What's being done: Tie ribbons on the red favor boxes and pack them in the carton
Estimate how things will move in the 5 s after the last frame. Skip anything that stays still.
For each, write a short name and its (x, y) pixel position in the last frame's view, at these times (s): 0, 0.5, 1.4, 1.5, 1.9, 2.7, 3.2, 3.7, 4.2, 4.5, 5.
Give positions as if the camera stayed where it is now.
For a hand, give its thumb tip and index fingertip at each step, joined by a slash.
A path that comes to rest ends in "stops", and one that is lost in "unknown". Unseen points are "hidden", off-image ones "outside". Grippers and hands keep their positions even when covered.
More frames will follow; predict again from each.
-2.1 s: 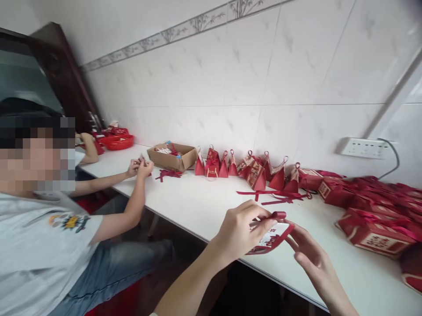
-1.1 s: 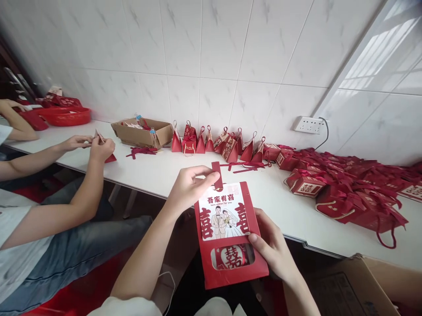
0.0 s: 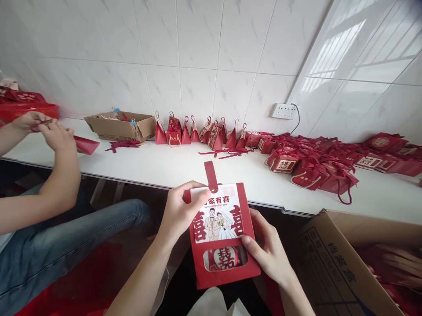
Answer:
red favor box with white flap and window: (223, 234) (226, 242) (232, 249) (233, 249) (237, 231) (257, 189) (326, 208) (364, 231) (385, 248) (389, 243) (323, 200)
left hand: (210, 191)/(209, 195) (223, 206)/(224, 207) (229, 204)/(226, 209) (229, 204)/(227, 209) (229, 199)/(231, 198) (257, 196)/(240, 166) (342, 198)/(320, 173) (367, 195)/(369, 184) (394, 214)/(397, 210) (402, 215)/(396, 210) (309, 162)/(316, 167)
right hand: (243, 233)/(235, 207) (233, 202)/(231, 205) (236, 204)/(233, 207) (236, 204)/(234, 208) (245, 189)/(242, 193) (281, 187)/(267, 182) (340, 220)/(328, 215) (371, 243)/(357, 230) (390, 260)/(366, 236) (396, 257)/(375, 239) (346, 208)/(327, 199)

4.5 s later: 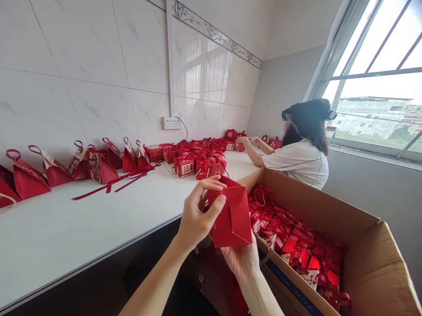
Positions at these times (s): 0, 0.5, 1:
red favor box with white flap and window: (230, 212) (205, 197) (177, 159)
left hand: (223, 195)/(221, 193) (179, 177)/(187, 177) (155, 188)/(159, 186)
right hand: (239, 215)/(230, 210) (216, 196)/(208, 194) (174, 169)/(186, 163)

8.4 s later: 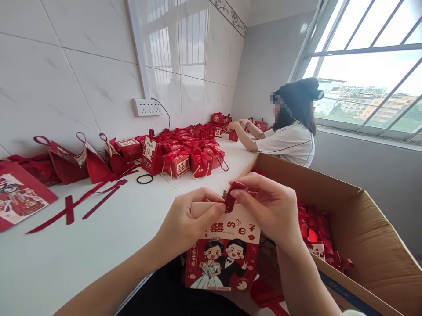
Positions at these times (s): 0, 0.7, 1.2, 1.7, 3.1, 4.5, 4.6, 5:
red favor box with cartoon bride and groom: (222, 248) (217, 242) (220, 244) (221, 249) (218, 250) (217, 233) (217, 231) (220, 226)
left hand: (226, 204)/(223, 207) (212, 197)/(214, 206) (211, 197)/(216, 203) (209, 192)/(214, 202) (210, 189)/(207, 202) (206, 191)/(206, 202) (206, 192)/(207, 202) (204, 196)/(207, 205)
right hand: (231, 190)/(229, 185) (221, 207)/(222, 200) (225, 203)/(218, 200) (228, 202)/(213, 198) (222, 203)/(208, 201) (222, 200)/(218, 200) (223, 200)/(219, 200) (222, 199)/(219, 204)

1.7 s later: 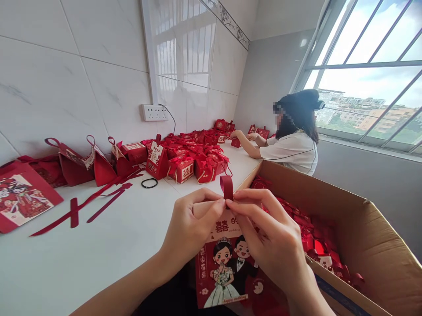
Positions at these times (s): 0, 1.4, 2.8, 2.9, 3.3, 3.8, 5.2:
red favor box with cartoon bride and groom: (228, 259) (224, 260) (223, 242) (223, 240) (225, 234) (225, 235) (234, 263)
left hand: (222, 199)/(227, 209) (224, 196)/(220, 209) (219, 198)/(218, 209) (219, 198)/(220, 209) (217, 202)/(221, 212) (218, 203)/(223, 212) (232, 210)/(227, 220)
right hand: (242, 210)/(227, 205) (235, 210)/(222, 208) (235, 207)/(231, 208) (236, 207)/(232, 208) (235, 206)/(232, 211) (231, 209)/(230, 213) (239, 212)/(240, 220)

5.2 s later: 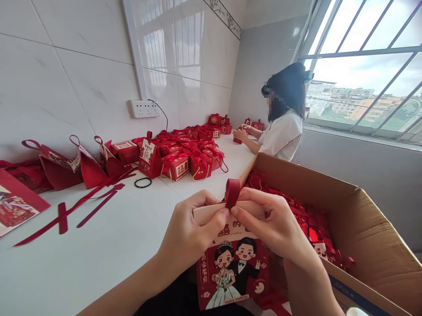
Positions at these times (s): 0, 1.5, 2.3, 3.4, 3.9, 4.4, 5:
red favor box with cartoon bride and groom: (232, 258) (225, 259) (227, 254) (209, 203) (219, 263) (217, 262) outside
left hand: (226, 208)/(221, 218) (228, 222)/(214, 224) (233, 219)/(221, 230) (231, 220)/(224, 207) (231, 212)/(224, 212) (232, 218)/(226, 209) (261, 290)/(262, 302)
right hand: (233, 209)/(234, 217) (232, 201)/(228, 194) (236, 198)/(234, 199) (232, 193)/(231, 203) (236, 200)/(237, 210) (232, 196)/(235, 207) (284, 291)/(281, 302)

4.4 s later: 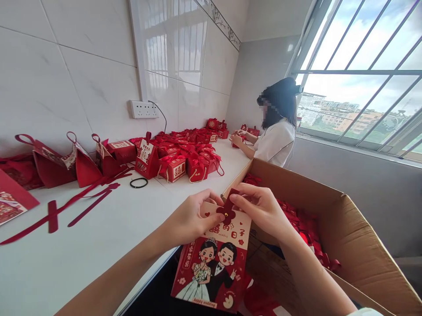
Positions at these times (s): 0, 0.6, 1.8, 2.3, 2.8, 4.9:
red favor box with cartoon bride and groom: (213, 258) outside (261, 223) (307, 213) (343, 205) (325, 215)
left hand: (228, 217)/(222, 208) (253, 285)/(254, 296) unknown
right hand: (229, 195)/(231, 207) (274, 283)/(271, 294) (274, 232)/(270, 222) unknown

